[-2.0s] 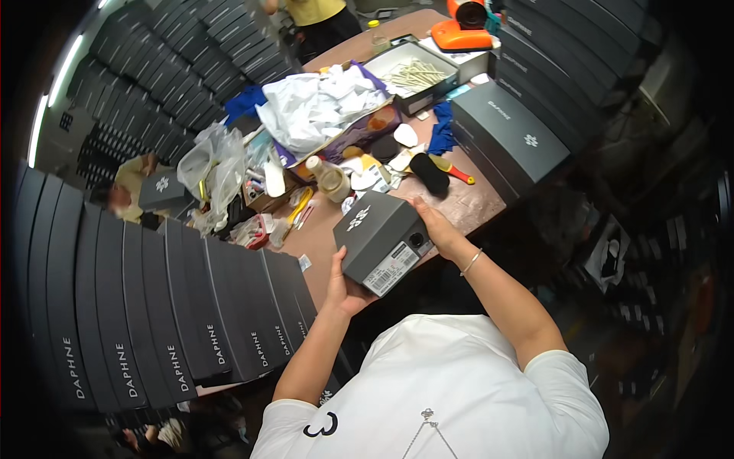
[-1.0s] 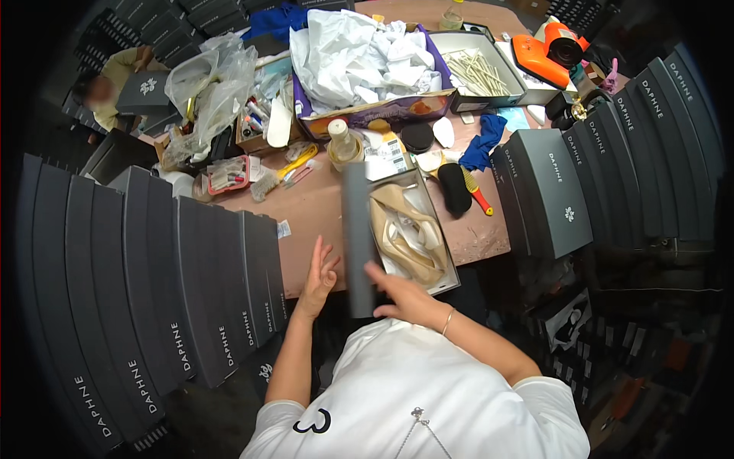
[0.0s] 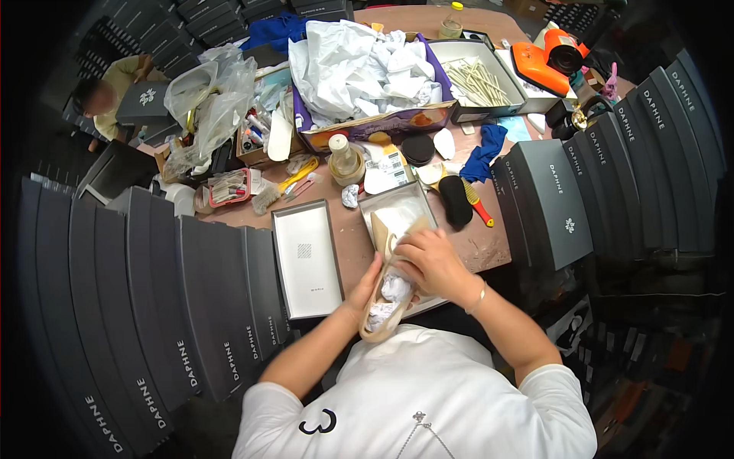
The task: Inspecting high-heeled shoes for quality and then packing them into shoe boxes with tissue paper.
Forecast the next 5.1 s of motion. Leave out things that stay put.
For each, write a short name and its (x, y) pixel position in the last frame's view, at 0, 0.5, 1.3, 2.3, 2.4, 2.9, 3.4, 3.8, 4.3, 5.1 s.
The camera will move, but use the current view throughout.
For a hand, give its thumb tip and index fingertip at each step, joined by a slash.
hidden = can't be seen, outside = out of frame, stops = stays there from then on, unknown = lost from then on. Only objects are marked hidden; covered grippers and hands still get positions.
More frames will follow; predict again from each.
beige high-heeled shoe: (387, 281) (374, 277) (379, 287) (380, 287) (379, 291) (380, 289) (381, 288) (377, 295) (377, 294) (366, 287)
crumpled white paper wad: (396, 287) (393, 222) (393, 222) (393, 222) (393, 222) (393, 222) (393, 222) (393, 222) (393, 222) (381, 254)
crumpled white paper wad: (378, 314) (386, 312) (426, 241) stops
left hand: (374, 253)/(414, 269) (347, 261)/(385, 261) (351, 271)/(388, 265) (353, 270)/(387, 263) (351, 277)/(383, 269) (361, 276)/(392, 273) (376, 277)/(365, 249) (366, 272)/(351, 234) (384, 275)/(349, 238) (343, 277)/(373, 268)
right hand: (399, 268)/(399, 252) (397, 309)/(391, 280) (382, 289)/(383, 278) (383, 296)/(382, 290) (381, 306)/(383, 303) (387, 290)/(390, 285) (395, 271)/(391, 235) (390, 276)/(381, 244) (392, 281)/(383, 244) (389, 263)/(385, 245)

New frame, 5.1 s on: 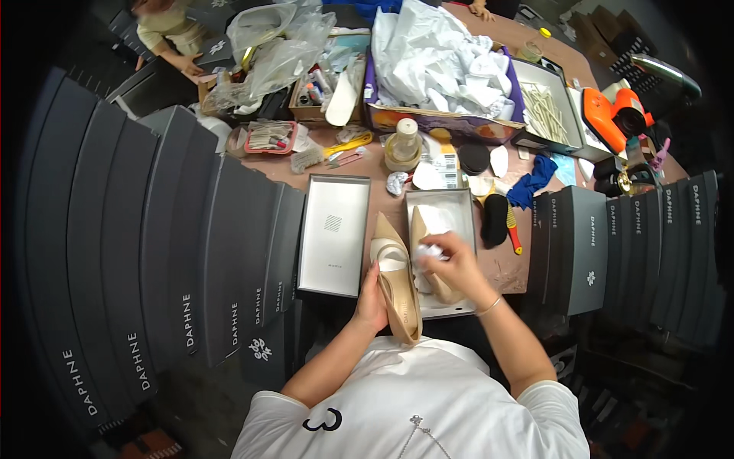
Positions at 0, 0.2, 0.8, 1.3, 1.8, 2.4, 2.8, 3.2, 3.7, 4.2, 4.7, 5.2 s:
beige high-heeled shoe: (395, 279) (409, 280) (425, 283) (417, 296) (420, 298) (415, 289) (349, 246) (337, 238) stops
beige high-heeled shoe: (431, 262) (431, 262) (431, 262) (431, 262) (431, 262) (431, 262) (438, 251) (441, 251) (420, 272) (426, 279) (435, 286) (435, 286)
crumpled white paper wad: (429, 252) (417, 280) (429, 267) hidden hidden hidden (352, 225) hidden hidden hidden hidden hidden
white toe shaper insert: hidden hidden hidden hidden hidden hidden hidden (430, 262) (406, 252) (415, 257) (423, 262) (433, 275)
left hand: (371, 261)/(402, 260) (394, 263)/(408, 256) (418, 282)/(419, 257) (427, 266)/(430, 245) (430, 258)/(431, 263) (430, 275)/(422, 234) (346, 234)/(339, 221) (401, 257)/(420, 257) (382, 253)/(411, 253) (391, 260)/(415, 256) (396, 267)/(419, 266) (393, 265)/(421, 264)
right hand: (422, 261)/(423, 242) (419, 293)/(420, 271) (433, 270)/(447, 248) (422, 290)/(435, 265) (423, 297)/(432, 273) (419, 286)/(434, 257) (431, 289)/(445, 266) (428, 292)/(433, 291) (438, 260)/(445, 253) (413, 265)/(417, 259) (419, 276)/(423, 268) (443, 290)/(442, 272)

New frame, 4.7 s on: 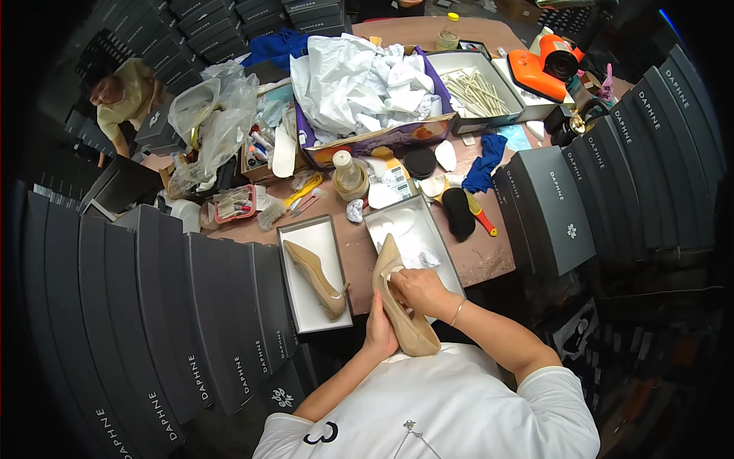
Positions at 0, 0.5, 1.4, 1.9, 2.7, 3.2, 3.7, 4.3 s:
beige high-heeled shoe: (400, 296) (397, 296) (382, 294) (380, 300) (398, 313) (385, 306) (393, 301) (396, 296)
crumpled white paper wad: (430, 259) (430, 259) (430, 259) (430, 259) (430, 259) (423, 253) (388, 287) (396, 285)
white toe shaper insert: (393, 277) (402, 287) (381, 195) stops
small white tissue piece: hidden hidden (402, 220) (405, 300) (380, 285) hidden hidden hidden
left hand: (373, 289)/(397, 281) (367, 288)/(397, 279) (385, 302)/(377, 281) (357, 289)/(376, 280) (389, 297)/(385, 283) (376, 295)/(382, 289) (391, 294)/(388, 284) (389, 299)/(382, 285)
right hand: (398, 290)/(399, 282) (422, 297)/(415, 281) (406, 229)/(402, 225) (415, 302)/(405, 295) (388, 275)/(377, 261) (424, 261)/(421, 248) (397, 302)/(403, 289) (397, 292)/(405, 289)

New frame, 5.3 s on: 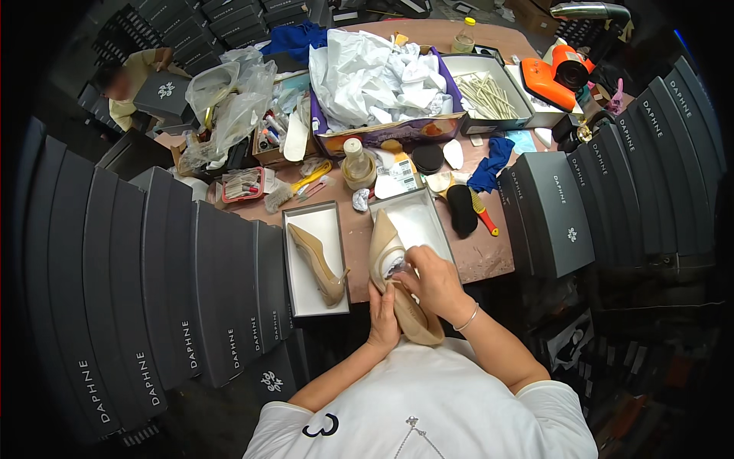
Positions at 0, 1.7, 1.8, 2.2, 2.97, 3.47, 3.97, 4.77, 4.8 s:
beige high-heeled shoe: (318, 264) (312, 271) (305, 270) (360, 272) (389, 274) (361, 281) (354, 290) (364, 277) (366, 277)
beige high-heeled shoe: (400, 280) (413, 230) (420, 229) (410, 269) (378, 233) stops
crumpled white paper wad: (397, 265) (415, 228) (422, 222) (409, 223) (383, 224) stops
off-white cleaning cloth: (439, 182) (439, 182) (439, 182) (439, 182) (439, 182) (447, 179) (437, 149) (395, 207) (392, 212)
left hand: (387, 287)/(386, 270) (325, 279)/(309, 258) (315, 278)/(301, 259) (357, 298)/(379, 277) (372, 269)/(399, 254) (344, 257)/(376, 265) (325, 270)/(358, 268) (346, 246)/(376, 241) (347, 245)/(378, 241)
right hand: (400, 273)/(410, 259) (414, 267)/(420, 242) (420, 268)/(425, 239) (421, 300)/(401, 281) (422, 259)/(430, 235) (440, 200)/(444, 189) (437, 177)/(433, 153) (397, 227)/(393, 212) (397, 229)/(392, 210)

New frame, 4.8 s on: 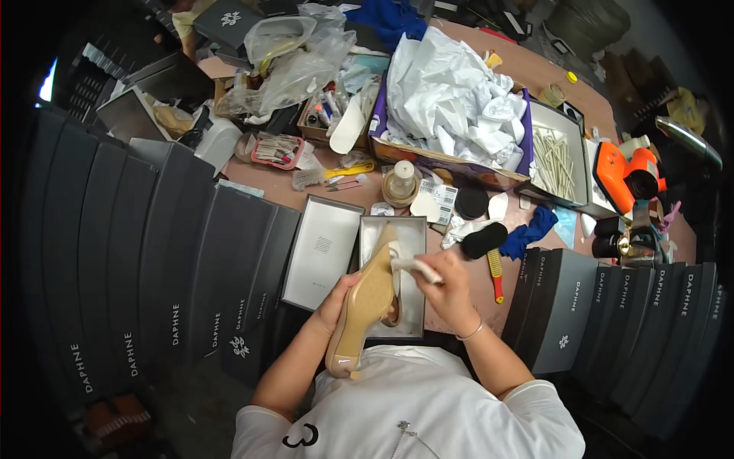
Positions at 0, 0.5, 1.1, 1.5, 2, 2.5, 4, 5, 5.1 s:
beige high-heeled shoe: (364, 310) (368, 317) (367, 307) (372, 311) (367, 326) (348, 326) stops
off-white cleaning cloth: (415, 267) (407, 312) (407, 171) (412, 163) (491, 165) (397, 250) (377, 333) (371, 320) (380, 287)
clear cleaner bottle with white top: (400, 185) (400, 185) (398, 182) (401, 183) (433, 165) hidden (403, 179) stops
left hand: (358, 271)/(389, 276) (367, 276)/(396, 282) (362, 272)/(388, 268) (367, 265)/(390, 265) (370, 285)/(389, 272) (341, 283)/(367, 269) (344, 291)/(377, 288) (340, 290)/(377, 291) (337, 285)/(372, 279)
right hand: (412, 277)/(416, 257) (403, 323)/(395, 298) (421, 179)/(404, 153) (421, 174)/(406, 144) (481, 159)/(491, 149) (406, 254)/(394, 229) (378, 340)/(379, 332) (374, 333)/(374, 328) (378, 295)/(380, 286)

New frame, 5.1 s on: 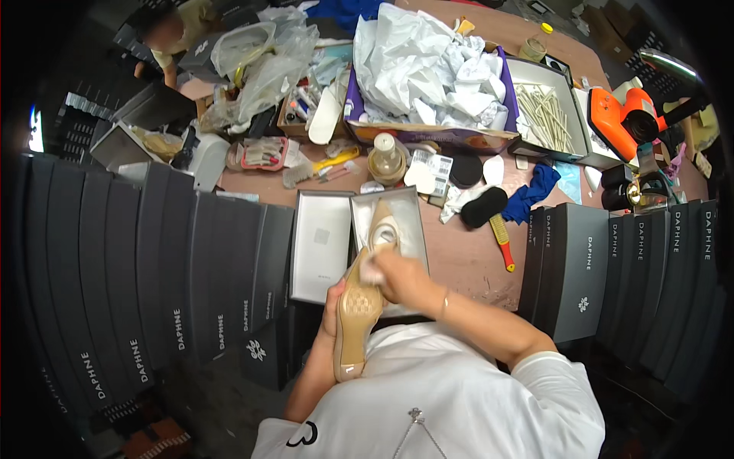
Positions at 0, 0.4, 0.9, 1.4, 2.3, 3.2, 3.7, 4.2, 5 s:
beige high-heeled shoe: (357, 312) (326, 232) (330, 237) stops
beige high-heeled shoe: (384, 233) (384, 233) (380, 254) (377, 270) (384, 326) (371, 303) (362, 305) (363, 296) (367, 302)
off-white cleaning cloth: (372, 270) (433, 243) (445, 248) (445, 214) (399, 247) (382, 334) (360, 329) (370, 338) (373, 302)
left hand: (333, 274)/(369, 264) (369, 235)/(344, 204) (399, 234)/(369, 205) (380, 233)/(356, 193) (364, 265)/(382, 238) (355, 268)/(384, 250) (331, 265)/(372, 247) (339, 248)/(372, 246) (351, 258)/(380, 249)
right hand: (376, 279)/(375, 270) (430, 233)/(428, 240) (449, 235)/(443, 241) (446, 201)/(444, 209) (396, 257)/(391, 239) (394, 336)/(393, 330) (378, 249)/(380, 242) (379, 343)/(369, 334) (388, 306)/(377, 299)

